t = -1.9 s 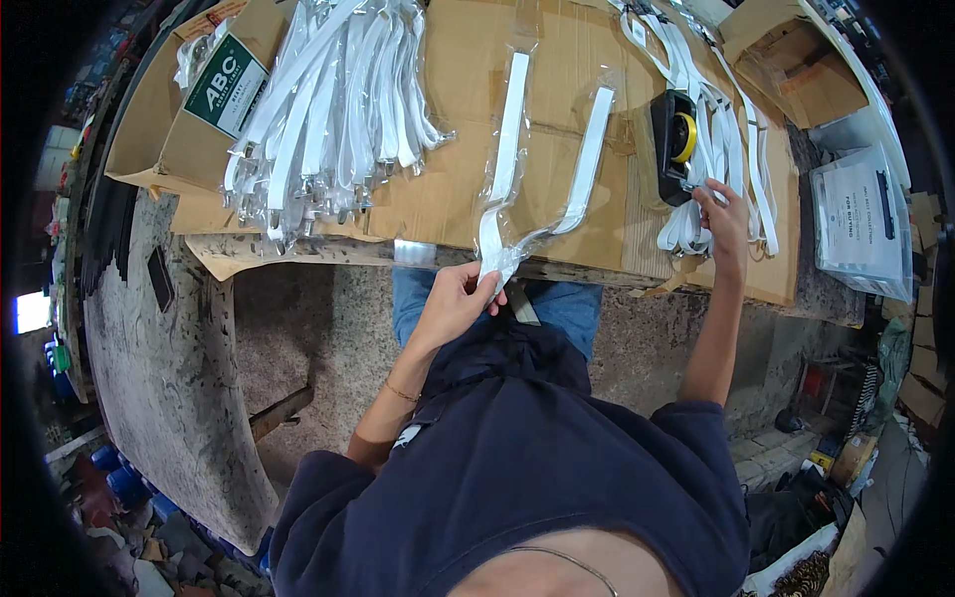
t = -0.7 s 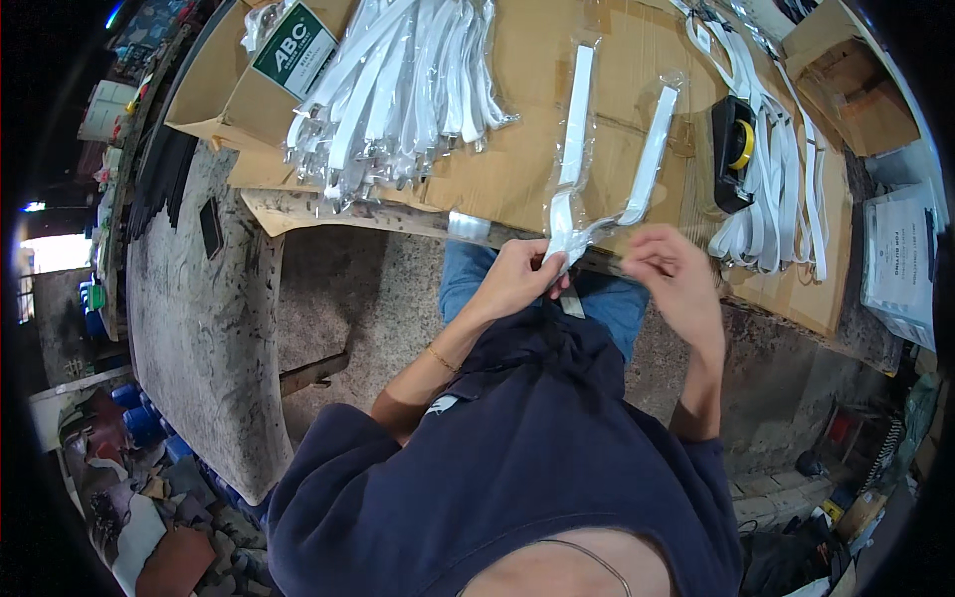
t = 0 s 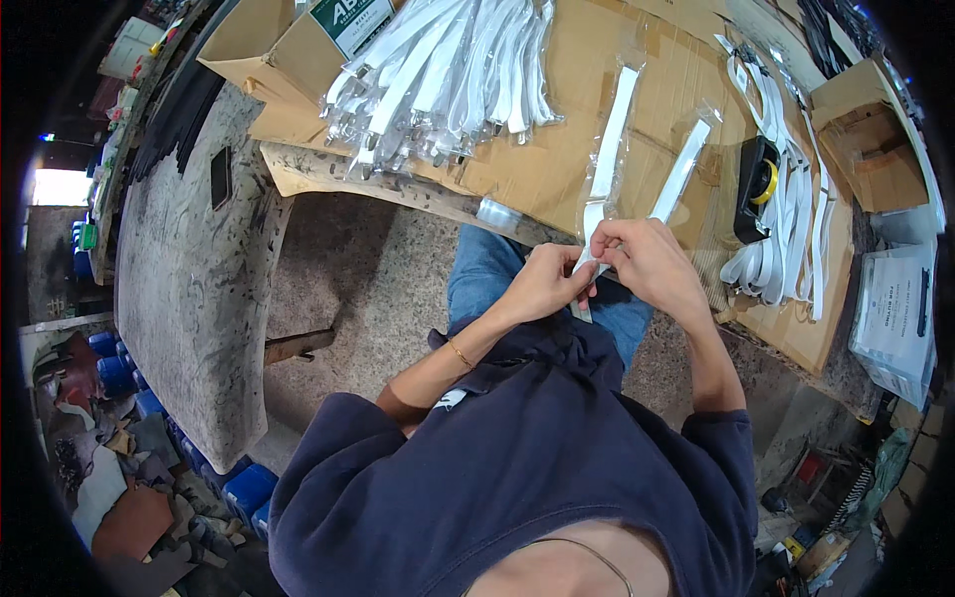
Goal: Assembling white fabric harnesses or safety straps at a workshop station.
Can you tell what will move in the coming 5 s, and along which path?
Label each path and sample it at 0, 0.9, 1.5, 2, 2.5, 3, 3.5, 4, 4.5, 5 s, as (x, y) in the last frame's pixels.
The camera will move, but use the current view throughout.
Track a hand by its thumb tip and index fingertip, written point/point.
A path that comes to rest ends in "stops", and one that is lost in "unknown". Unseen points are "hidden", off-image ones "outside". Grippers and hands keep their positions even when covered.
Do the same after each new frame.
white Y-shaped suspenders in clear plastic sleeves: (592, 254) (605, 242) (604, 240) (594, 240) (598, 235) (589, 226) (591, 210) (659, 188) (722, 73) (727, 75)
left hand: (596, 263)/(593, 284) (600, 270)/(590, 276) (604, 257)/(595, 272) (596, 254)/(591, 269) (597, 245)/(603, 262) (586, 238)/(594, 254) (586, 236)/(604, 231) (615, 205)/(618, 179) (710, 105)/(713, 96) (717, 95)/(709, 82)
right hand: (608, 252)/(606, 249) (620, 264)/(619, 263) (619, 259)/(628, 256) (624, 273)/(633, 261) (608, 247)/(602, 253) (602, 243)/(599, 251) (631, 248)/(635, 229) (665, 213)/(655, 181) (740, 23)/(727, 8) unknown

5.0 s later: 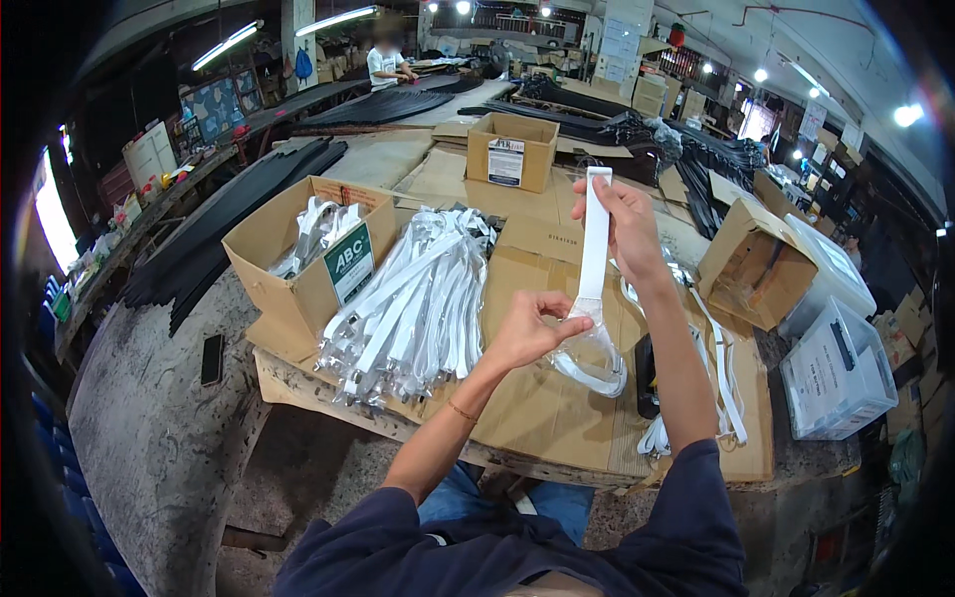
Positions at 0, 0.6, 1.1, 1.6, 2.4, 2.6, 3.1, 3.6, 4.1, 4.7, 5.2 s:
white Y-shaped suspenders in clear plastic sleeves: (586, 312) (620, 178) (664, 148) (675, 147) (552, 255) (562, 268) (564, 272) (576, 285) (567, 288) (551, 303) (550, 294)
left hand: (585, 326)/(581, 318) (571, 260)/(559, 223) (622, 331)/(591, 254) (526, 442)/(540, 434) (472, 471)/(471, 481) (509, 393)/(498, 384) (507, 391)/(516, 359) (516, 398)/(523, 376) (518, 347)/(518, 325) (523, 433)/(528, 404) (556, 353)/(557, 328)
right hand: (596, 179)/(575, 195) (688, 44)/(638, 34) outside outside (550, 351)/(568, 337) (577, 376)/(590, 349) (565, 443)/(571, 441) (603, 456)/(609, 448) (567, 330)/(573, 315) (558, 324)/(557, 306) (545, 306)/(548, 290)

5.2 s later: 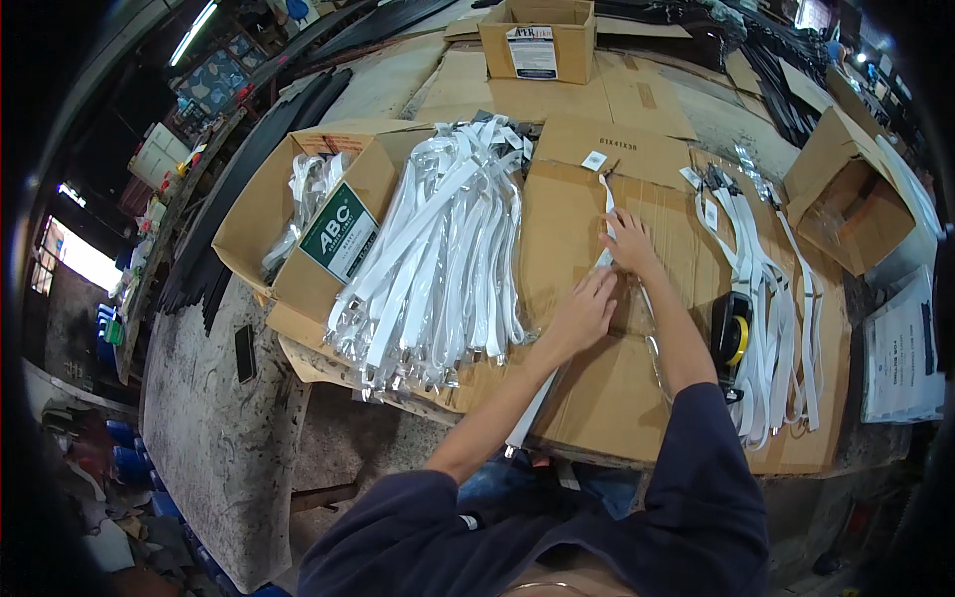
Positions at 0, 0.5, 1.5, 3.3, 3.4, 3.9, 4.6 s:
left hand: (618, 311)/(618, 278) (571, 411)/(572, 370) (509, 456)/(505, 451) (550, 396)/(552, 387) (551, 398)/(549, 389) (523, 437)/(516, 419) (494, 484)/(493, 455)
right hand: (606, 235)/(610, 214) (607, 216)/(608, 198) (582, 328)/(595, 317) (560, 371)/(569, 361) (571, 367)/(585, 354) (576, 300)/(590, 273) (535, 405)/(534, 382)

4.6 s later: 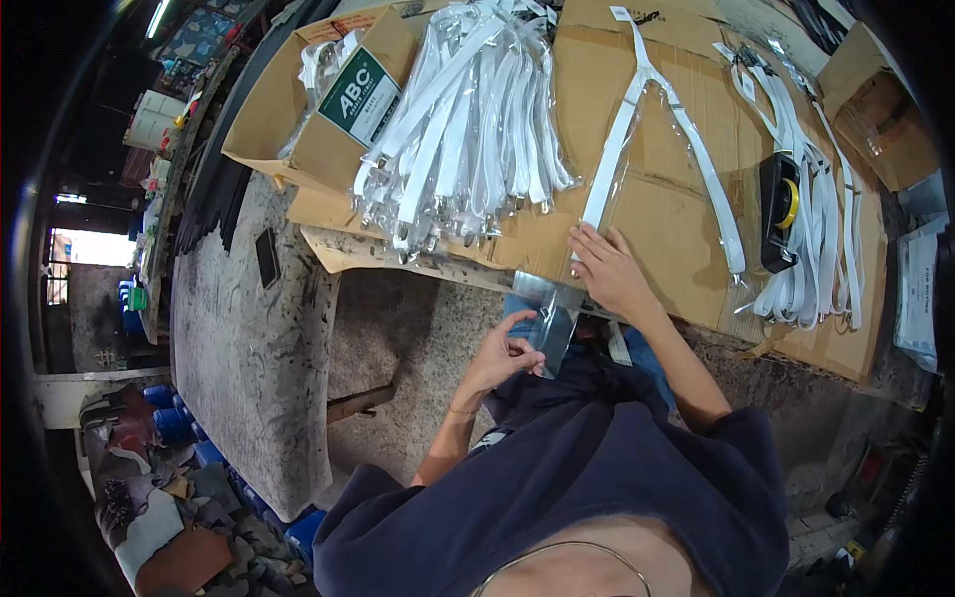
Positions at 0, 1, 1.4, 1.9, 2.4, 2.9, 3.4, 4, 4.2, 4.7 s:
left hand: (540, 354)/(537, 322) (550, 343)/(565, 328) (587, 236)/(585, 233) (583, 224)/(572, 192) (553, 284)/(563, 274) (561, 289)/(564, 277) (573, 265)/(571, 266) (590, 240)/(593, 232) stops
right hand: (580, 261)/(576, 237) (600, 297)/(591, 273) (579, 293)/(581, 265) (601, 239)/(601, 231) (603, 306)/(589, 284) (587, 300)/(587, 271) (590, 239)/(592, 227) (605, 204)/(613, 187) stops

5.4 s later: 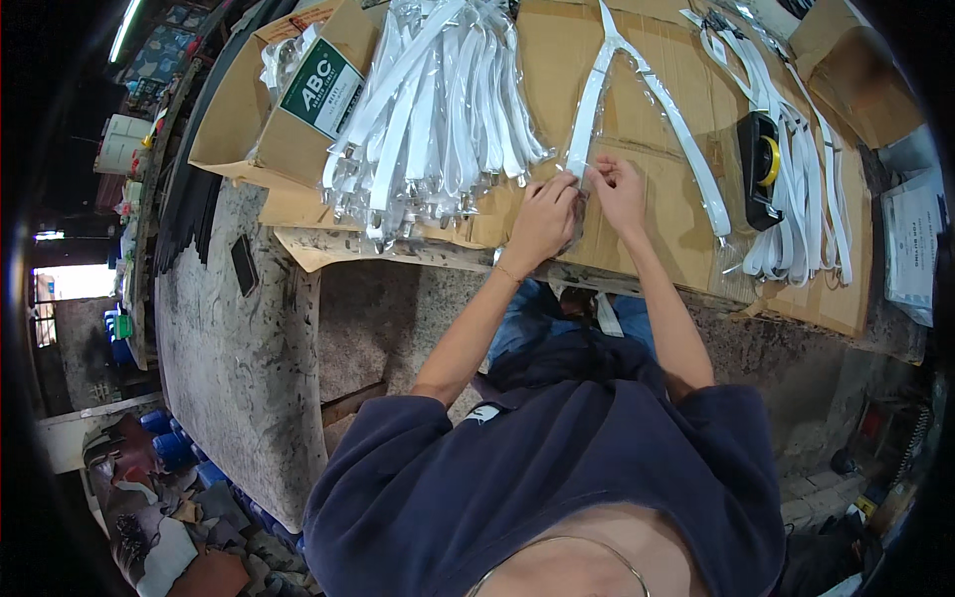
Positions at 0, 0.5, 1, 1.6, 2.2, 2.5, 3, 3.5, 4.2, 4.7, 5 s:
small piece of clear tape: hidden hidden hidden (768, 217) (766, 216) (774, 220) (604, 148) (581, 162) (578, 166) hidden hidden
right hand: (594, 175)/(599, 168) (773, 202)/(773, 204) (775, 204)/(773, 204) (769, 229)/(775, 217) (771, 238)/(771, 210) (767, 244)/(772, 221) (617, 156)/(615, 163) (586, 160)/(586, 166) (579, 166)/(586, 159) (580, 157)/(600, 136) (638, 166)/(652, 139)

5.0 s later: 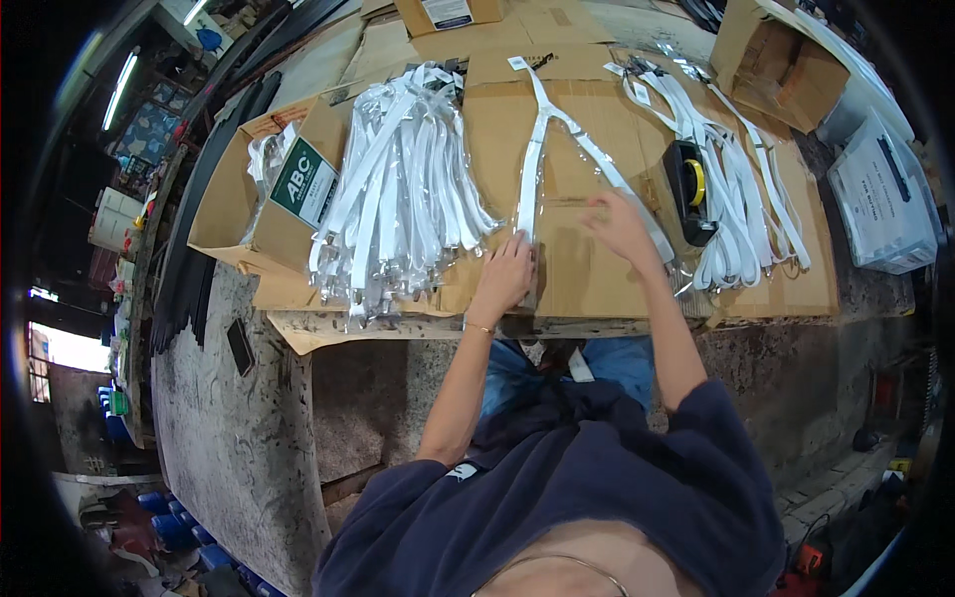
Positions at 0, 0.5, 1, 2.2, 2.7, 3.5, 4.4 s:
white Y-shaped suspenders in clear plastic sleeves: (545, 110) (569, 114) (574, 118) (573, 119) (571, 118) stops
left hand: (534, 262)/(530, 245) (549, 241)/(550, 224) (642, 263)/(644, 238) (649, 320)/(652, 306) (640, 336)/(645, 327) (628, 266)/(614, 268) (631, 268)/(627, 247)
right hand: (589, 220)/(598, 193) (645, 292)/(653, 257) (655, 342)/(658, 312) (668, 313)/(660, 285) (654, 307)/(633, 286) (638, 269)/(640, 270) (661, 295)/(660, 280)

